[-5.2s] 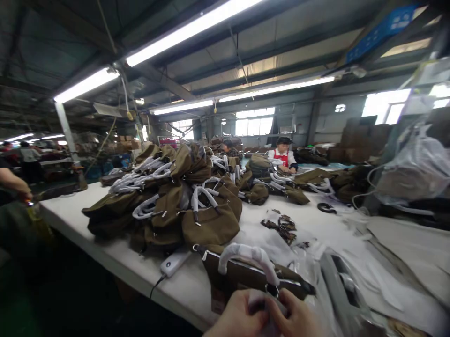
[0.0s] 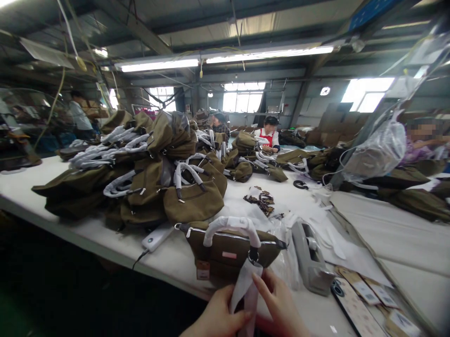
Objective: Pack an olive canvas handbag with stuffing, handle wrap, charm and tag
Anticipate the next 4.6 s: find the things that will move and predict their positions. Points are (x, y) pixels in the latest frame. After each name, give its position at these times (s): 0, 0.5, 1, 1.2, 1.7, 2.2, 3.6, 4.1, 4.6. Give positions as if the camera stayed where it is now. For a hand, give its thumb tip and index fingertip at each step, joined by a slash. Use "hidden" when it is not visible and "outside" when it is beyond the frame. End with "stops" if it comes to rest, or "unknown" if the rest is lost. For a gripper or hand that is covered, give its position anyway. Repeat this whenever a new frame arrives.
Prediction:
translucent white wrapping sheet: (246, 292) (240, 288) (240, 282) (240, 281) (235, 281) (221, 294) hidden hidden (241, 292)
dark bag charm with ring: (254, 257) (250, 254) (250, 254) (250, 252) (250, 255) (248, 248) hidden hidden (252, 248)
piece of clear tape: hidden hidden hidden hidden hidden hidden hidden (335, 275) (271, 302)
left hand: (252, 317)/(252, 296) (236, 301)/(240, 288) (233, 302)/(232, 274) (227, 304)/(228, 277) (220, 310)/(232, 285) (209, 318)/(198, 276) unknown
right hand: (252, 273)/(250, 280) (238, 287)/(232, 294) (231, 278)/(229, 285) (231, 276)/(228, 282) (234, 275)/(230, 296) (230, 262)/(228, 289) (330, 255)/(328, 263) (338, 277)/(336, 287) (268, 300)/(273, 318)

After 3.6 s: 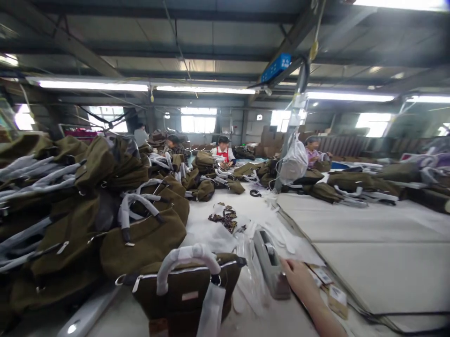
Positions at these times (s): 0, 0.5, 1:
piece of clear tape: hidden (287, 277) outside
right hand: (280, 258)/(281, 266) (288, 279)/(290, 289) outside

